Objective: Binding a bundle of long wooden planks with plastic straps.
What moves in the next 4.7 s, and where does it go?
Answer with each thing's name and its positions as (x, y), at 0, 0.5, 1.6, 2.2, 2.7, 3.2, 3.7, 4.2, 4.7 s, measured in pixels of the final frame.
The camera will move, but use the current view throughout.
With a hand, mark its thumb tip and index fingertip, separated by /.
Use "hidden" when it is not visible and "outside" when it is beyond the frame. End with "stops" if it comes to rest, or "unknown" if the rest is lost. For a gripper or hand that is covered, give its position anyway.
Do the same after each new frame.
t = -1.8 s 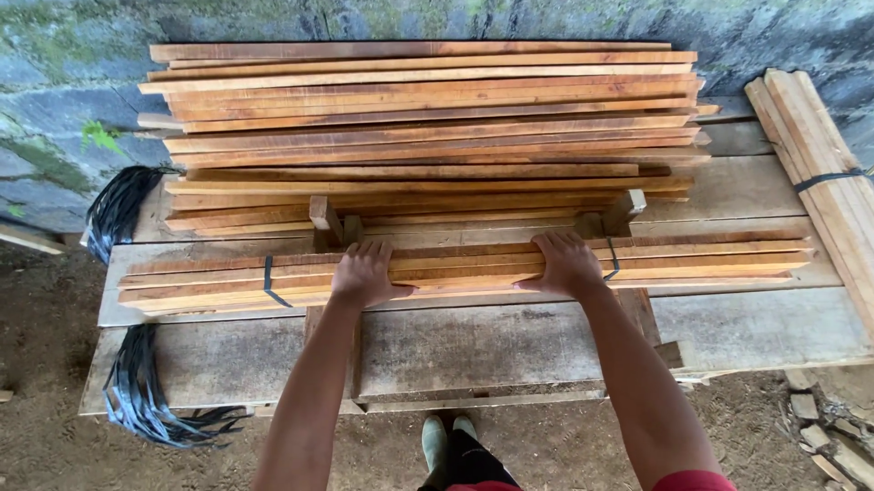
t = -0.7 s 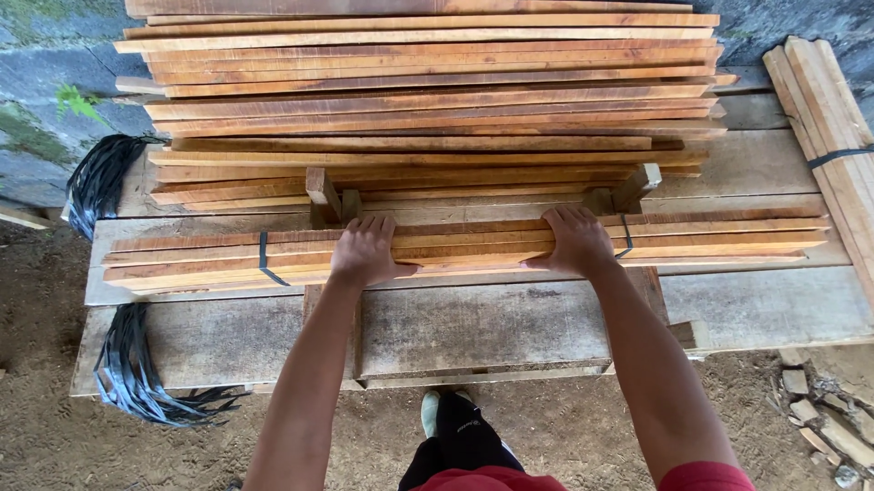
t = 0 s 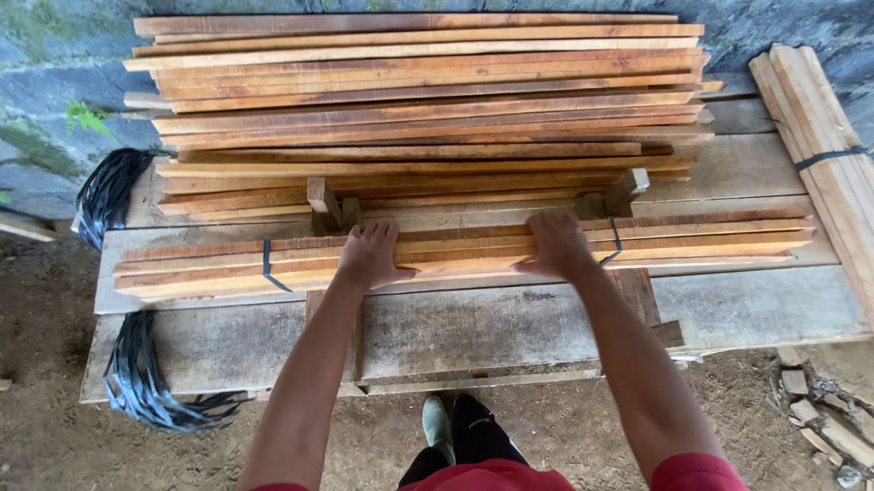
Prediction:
strapped bundle of orange-brown wooden planks: (464, 254) (464, 259) (469, 276) (477, 266) (471, 259) (470, 259) (473, 259) (471, 257) (469, 239)
left hand: (414, 274)/(392, 233) (431, 280)/(421, 236) (429, 298)/(412, 259) (440, 272)/(426, 232) (428, 250)/(413, 226) (477, 264)/(474, 236) (419, 313)/(401, 250) (377, 279)/(409, 254) (371, 274)/(393, 230)
right hand: (519, 271)/(530, 227) (503, 278)/(497, 226) (562, 296)/(570, 257) (551, 274)/(556, 226) (542, 248)/(547, 221) (483, 265)/(487, 235) (570, 283)/(568, 234) (571, 283)/(563, 233) (592, 265)/(571, 214)

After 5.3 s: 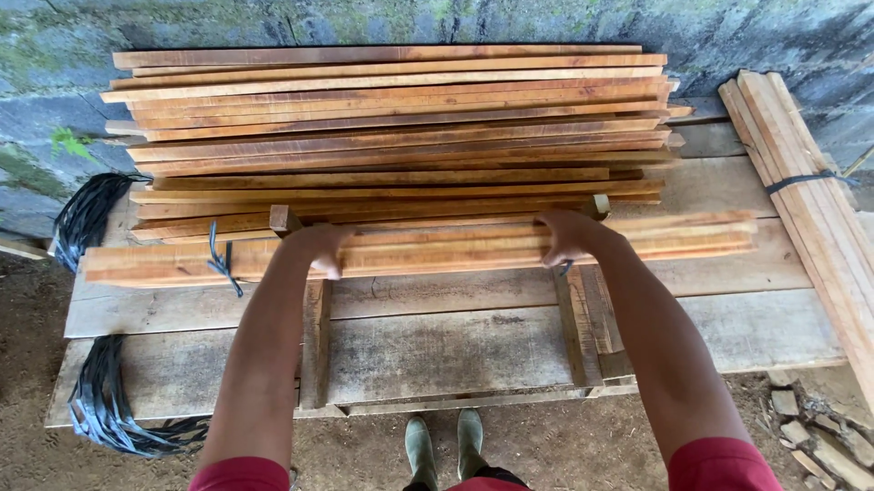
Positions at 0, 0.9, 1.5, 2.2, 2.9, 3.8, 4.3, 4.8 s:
strapped bundle of orange-brown wooden planks: (423, 250) (426, 248) (435, 245) (436, 252) (450, 239) (457, 239) (455, 242) (445, 247)
left hand: (336, 281)/(356, 239) (405, 273)/(406, 222) (404, 271)/(403, 227) (490, 270)/(483, 217) (583, 262)/(586, 208) (579, 257)/(583, 212) (595, 266)/(592, 208) (403, 276)/(408, 221)
right hand: (544, 271)/(532, 226) (484, 268)/(481, 218) (477, 265)/(481, 219) (530, 277)/(519, 212) (662, 251)/(667, 206) (638, 246)/(645, 200) (644, 247)/(649, 205) (604, 250)/(622, 192)

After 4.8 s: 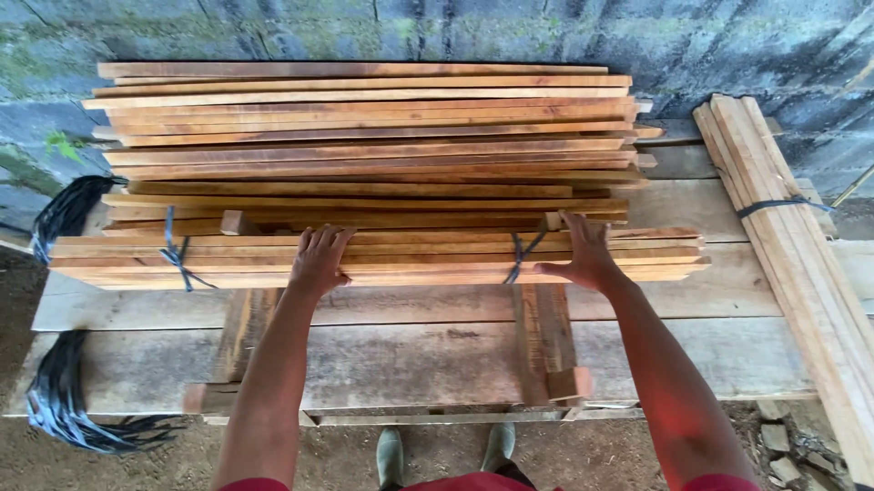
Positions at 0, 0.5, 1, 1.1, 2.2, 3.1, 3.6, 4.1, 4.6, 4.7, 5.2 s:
strapped bundle of orange-brown wooden planks: (382, 258) (388, 251) (385, 254) (384, 256) (358, 258) (304, 248) (328, 248) (321, 249) (296, 248) (292, 247) (332, 251)
left hand: (346, 284)/(352, 230) (343, 274)/(354, 227) (343, 272)/(353, 233) (344, 273)/(353, 234) (213, 275)/(222, 245) (71, 237)/(84, 222) (82, 241)/(102, 231) (68, 251)/(89, 235) (2, 241)/(52, 223) (13, 233)/(46, 213) (77, 251)/(100, 243)
right hand: (537, 269)/(560, 212) (423, 273)/(417, 221) (419, 273)/(419, 230) (419, 275)/(420, 232) (286, 286)/(293, 235) (155, 267)/(147, 229) (153, 271)/(186, 230) (167, 268)/(183, 234) stops

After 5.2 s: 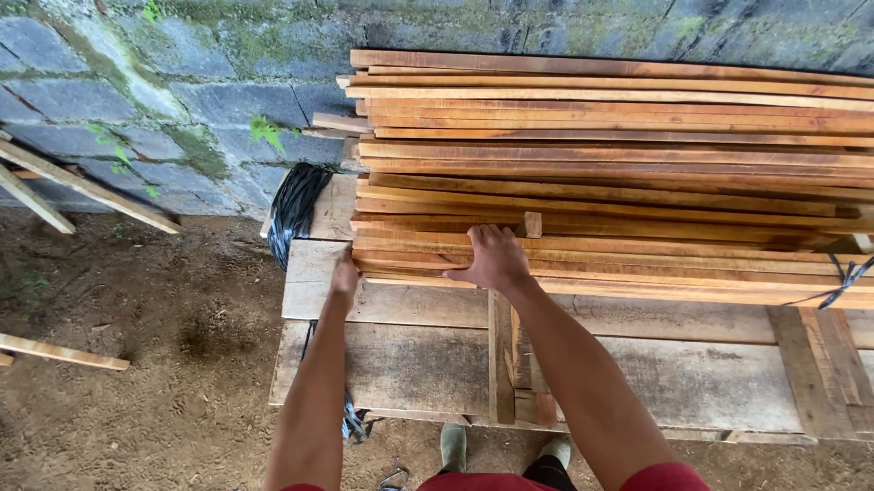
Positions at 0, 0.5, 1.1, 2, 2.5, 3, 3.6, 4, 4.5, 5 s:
strapped bundle of orange-brown wooden planks: (658, 271) (675, 268) (712, 283) (668, 276) (679, 291) (689, 333) (696, 324) (680, 308) (690, 312) (688, 303)
left hand: (346, 247)/(355, 238) (485, 274)/(462, 227) (578, 292)/(557, 235) (623, 297)/(623, 251) (641, 310)/(641, 267) (646, 353)/(642, 313) (667, 335)/(643, 285) (639, 295)/(621, 267) (656, 327)/(635, 283) (654, 314)/(635, 272)
right hand: (450, 275)/(476, 237) (474, 270)/(468, 228) (625, 301)/(637, 254) (744, 301)/(752, 258) (747, 318)/(755, 276) (771, 355)/(766, 312) (762, 332)/(750, 285) (736, 307)/(750, 270) (736, 322)/(761, 280) (735, 314)/(757, 273)

